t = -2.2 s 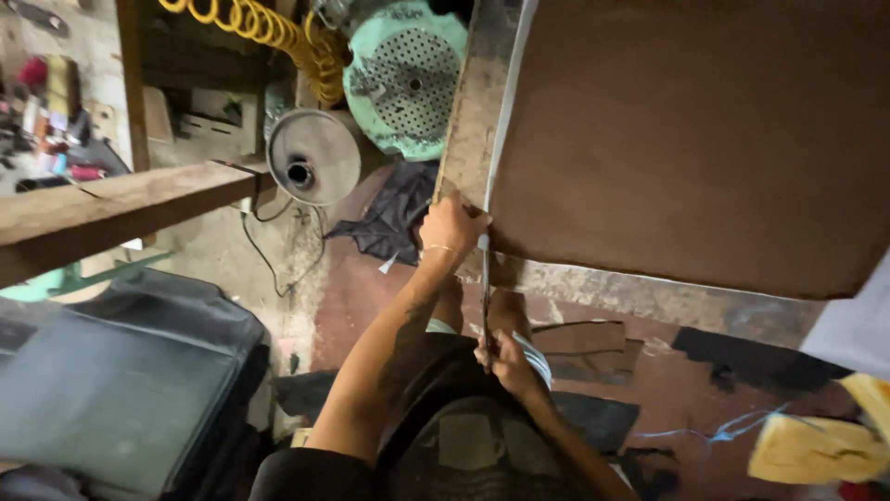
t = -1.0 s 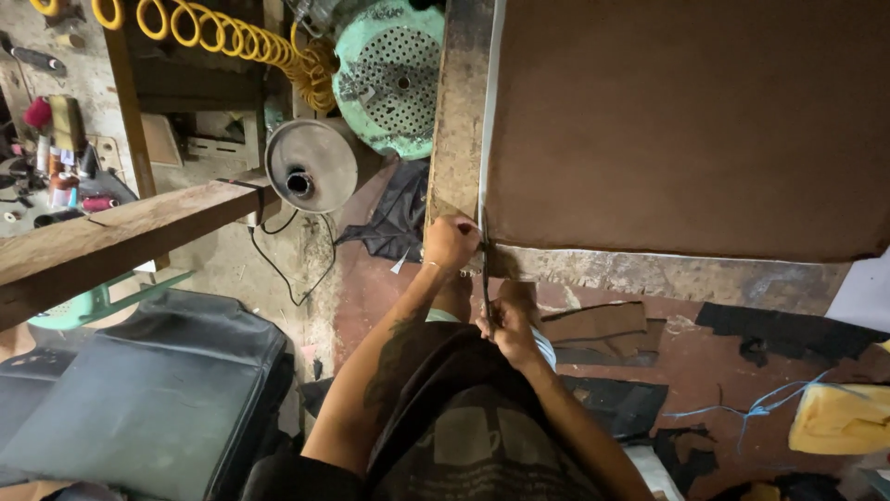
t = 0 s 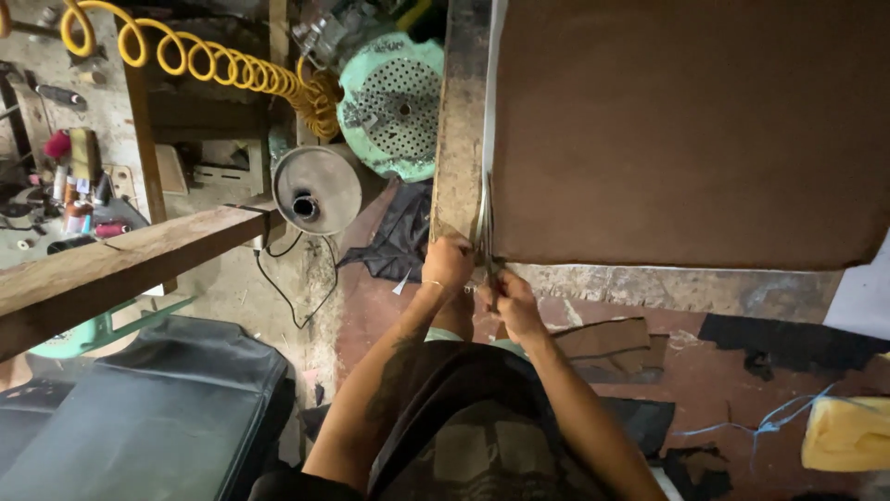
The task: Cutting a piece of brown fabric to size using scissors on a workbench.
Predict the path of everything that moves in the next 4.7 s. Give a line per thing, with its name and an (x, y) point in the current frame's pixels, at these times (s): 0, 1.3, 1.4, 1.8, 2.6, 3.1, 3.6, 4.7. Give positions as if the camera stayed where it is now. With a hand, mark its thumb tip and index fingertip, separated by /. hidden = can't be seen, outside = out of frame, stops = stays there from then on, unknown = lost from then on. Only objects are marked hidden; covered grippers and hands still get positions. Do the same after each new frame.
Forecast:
metal scissors: (489, 244) (496, 172) (498, 162) (501, 140) (498, 91) (504, 62) (509, 19) (859, 272)
narrow white backing strip: (491, 118) (495, 97) (496, 96) (500, 101) (493, 105) (497, 112) (498, 121) hidden
left hand: (472, 254)/(472, 254) (467, 255)/(470, 254) (468, 255)/(471, 255) (471, 259)/(474, 257) (462, 258)/(463, 262) (464, 254)/(462, 258) (464, 252)/(467, 251) (595, 19)/outside
right hand: (478, 291)/(483, 287) (477, 215)/(484, 215) (479, 205)/(486, 208) (481, 170)/(488, 175) (478, 130)/(486, 136) (487, 82)/(495, 96) (494, 51)/(495, 64) (874, 320)/(854, 314)

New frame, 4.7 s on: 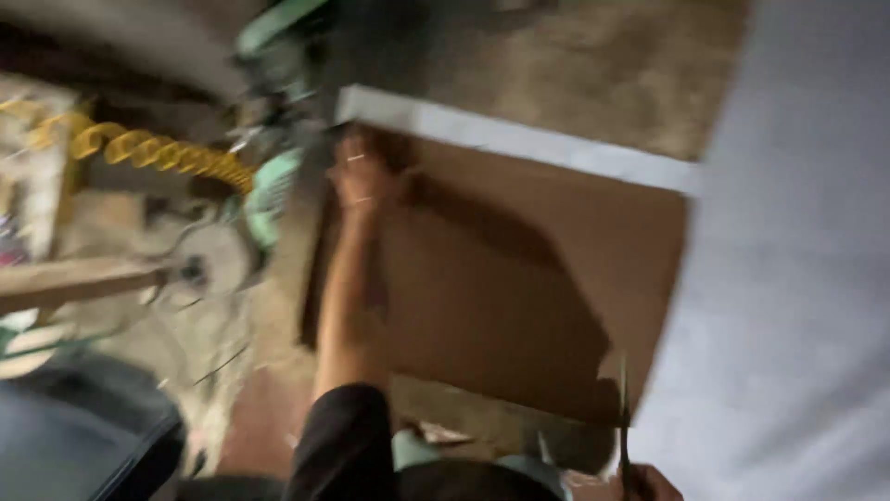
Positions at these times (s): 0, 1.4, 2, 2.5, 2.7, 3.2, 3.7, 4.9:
metal scissors: (624, 431) (738, 210) (727, 208) (715, 205) (712, 203) (683, 199) (671, 196) (633, 185)
left hand: (413, 174)/(359, 132) (690, 239)/(700, 203) (695, 235)/(699, 200) (693, 234)/(692, 202) (693, 232)/(689, 207) (686, 237)/(677, 226) (688, 239)/(678, 233) (693, 232)/(682, 199)
right hand: (626, 483)/(616, 473) (784, 236)/(788, 222) (770, 232)/(780, 220) (759, 228)/(767, 214) (750, 228)/(762, 212) (723, 219)/(721, 208) (704, 216)/(704, 203) (673, 204)/(674, 197)

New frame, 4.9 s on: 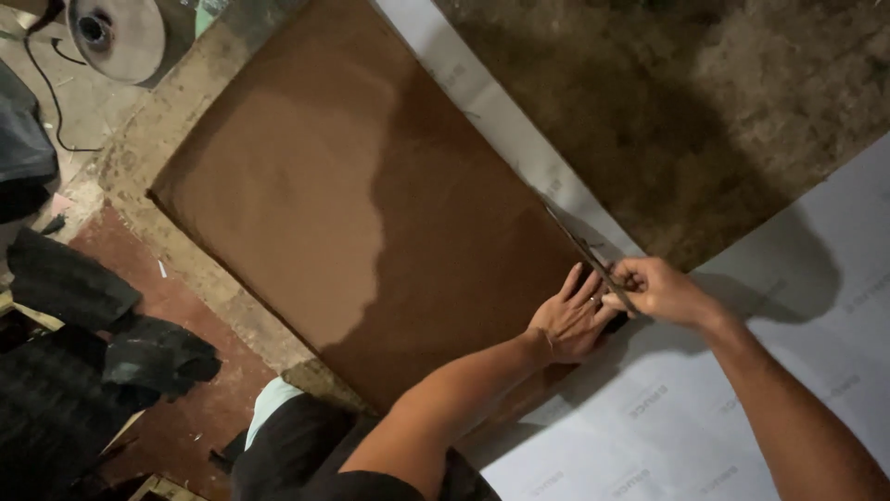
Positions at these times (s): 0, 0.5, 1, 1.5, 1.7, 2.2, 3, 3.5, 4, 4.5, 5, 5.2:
metal scissors: (588, 256) (572, 239) (546, 208) (534, 194) (535, 191) (515, 165) (477, 129) (455, 106) (452, 101) (438, 89) (426, 73) (425, 69)
left hand: (605, 335)/(619, 300) (611, 339)/(620, 295) (610, 335)/(623, 286) (611, 323)/(622, 277) (612, 324)/(620, 280) (616, 325)/(628, 270) (613, 326)/(625, 271) (609, 328)/(621, 283) (458, 172)/(456, 146) (383, 51)/outside stops
right hand: (607, 301)/(613, 294) (585, 287)/(593, 276) (553, 246)/(563, 235) (539, 228)/(550, 220) (540, 227)/(552, 218) (515, 195)/(535, 191) (477, 158)/(504, 149) (455, 134)/(472, 133) (452, 133)/(468, 123) (438, 123)/(455, 112) (424, 107)/(442, 96) (426, 103)/(442, 93)

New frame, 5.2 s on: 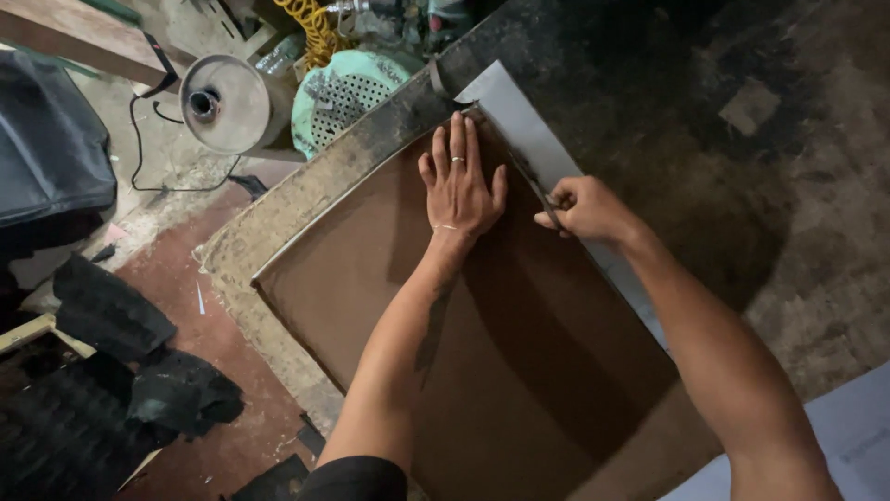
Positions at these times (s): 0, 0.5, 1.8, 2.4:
metal scissors: (535, 186) (515, 163) outside outside
brown fabric panel: (476, 320) (476, 320) (476, 320) (485, 340)
wide white backing strip: (563, 170) (563, 170) outside (178, 317)
left hand: (502, 171)/(467, 121) (501, 173)/(468, 122) (61, 292)/(51, 287) (276, 259)/(267, 251)
right hand: (535, 219)/(548, 209) (516, 197)/(535, 188) outside outside

